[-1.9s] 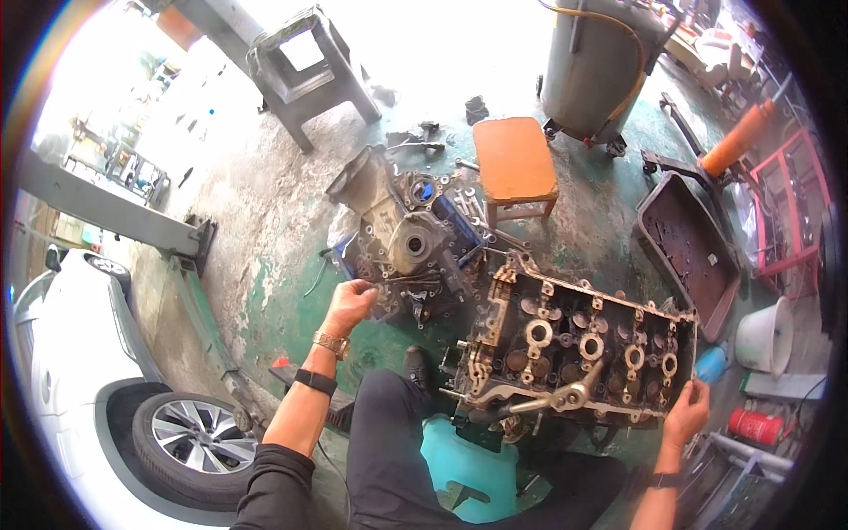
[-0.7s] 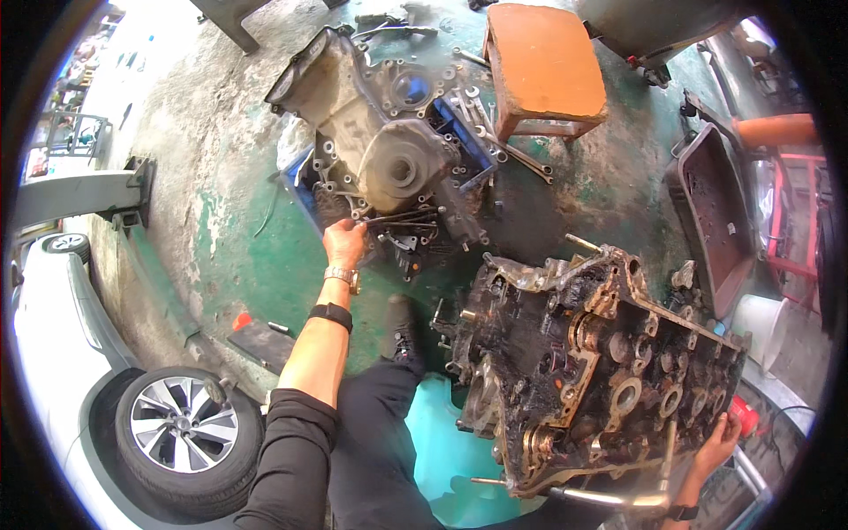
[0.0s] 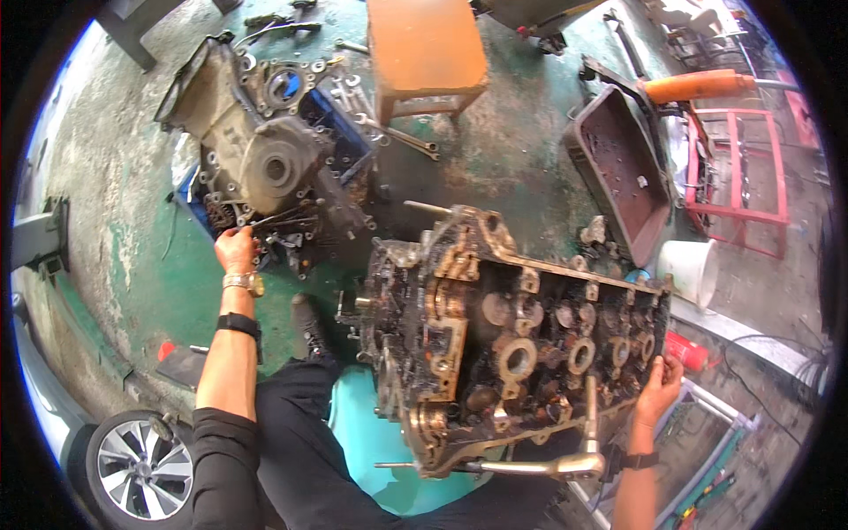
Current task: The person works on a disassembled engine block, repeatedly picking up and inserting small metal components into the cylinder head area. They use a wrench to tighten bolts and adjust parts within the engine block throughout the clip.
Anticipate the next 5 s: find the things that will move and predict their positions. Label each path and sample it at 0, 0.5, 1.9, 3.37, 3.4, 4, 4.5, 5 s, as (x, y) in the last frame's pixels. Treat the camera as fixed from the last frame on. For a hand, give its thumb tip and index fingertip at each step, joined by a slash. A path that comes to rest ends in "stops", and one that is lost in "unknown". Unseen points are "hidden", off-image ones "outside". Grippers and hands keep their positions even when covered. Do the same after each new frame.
long dark cylinder head bolt: (282, 220) (281, 218) (635, 390) (617, 390) (618, 387) hidden hidden hidden
left hand: (246, 225)/(246, 226) (250, 218)/(242, 217) (665, 421)/(677, 405) (641, 414)/(653, 399) (641, 411)/(653, 397) (631, 408)/(644, 394) (633, 406)/(637, 390) (631, 396)/(627, 389)
right hand: (660, 360)/(663, 359) (653, 354)/(655, 353) (641, 344)/(646, 343) (640, 349)/(647, 345) stops

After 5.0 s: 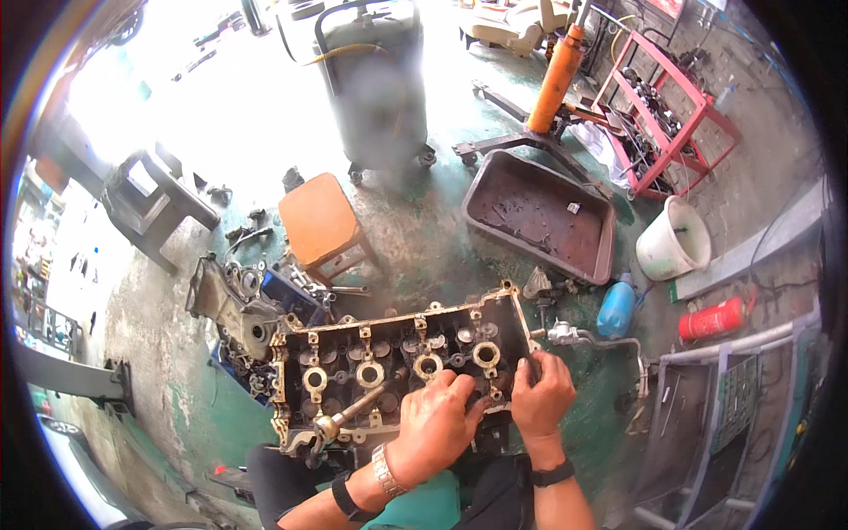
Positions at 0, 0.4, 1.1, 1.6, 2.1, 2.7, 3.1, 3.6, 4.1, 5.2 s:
long dark cylinder head bolt: hidden hidden hidden hidden (288, 371) (285, 366) (277, 367) (239, 370) (223, 372) (527, 372)
left hand: (482, 403)/(468, 397) (467, 415)/(468, 391) (338, 451)/(335, 443) (222, 381)/(225, 381) (261, 395)/(261, 398) (270, 372)/(270, 372) (261, 376)/(263, 379) (222, 380)/(224, 380) (193, 367)/(196, 357) (504, 394)/(515, 369)
right hand: (527, 362)/(537, 356) (527, 367)/(537, 361) (526, 361)/(536, 356) (547, 352)/(556, 346) (584, 351)/(590, 345) (613, 355)/(621, 348) (602, 353)/(609, 348) (574, 350)/(583, 347) (533, 350)/(547, 345) (535, 349)/(537, 347)

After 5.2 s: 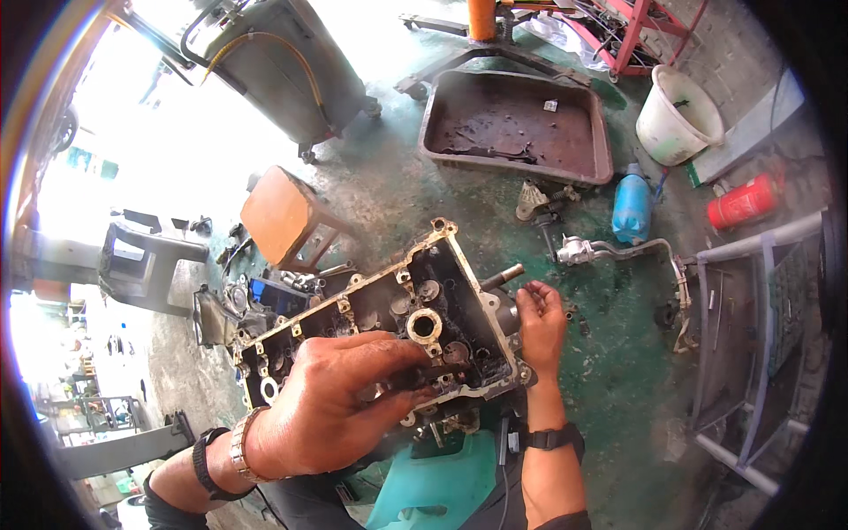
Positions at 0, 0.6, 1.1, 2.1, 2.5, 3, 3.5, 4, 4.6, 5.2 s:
left hand: (417, 395)/(424, 359) (454, 395)/(462, 368) (458, 394)/(472, 363) (463, 379)/(451, 352) (456, 371)/(450, 355) (470, 367)/(461, 357) (474, 365)/(461, 358) (473, 367)/(465, 355) (472, 367)/(466, 356) (468, 364)/(463, 363)

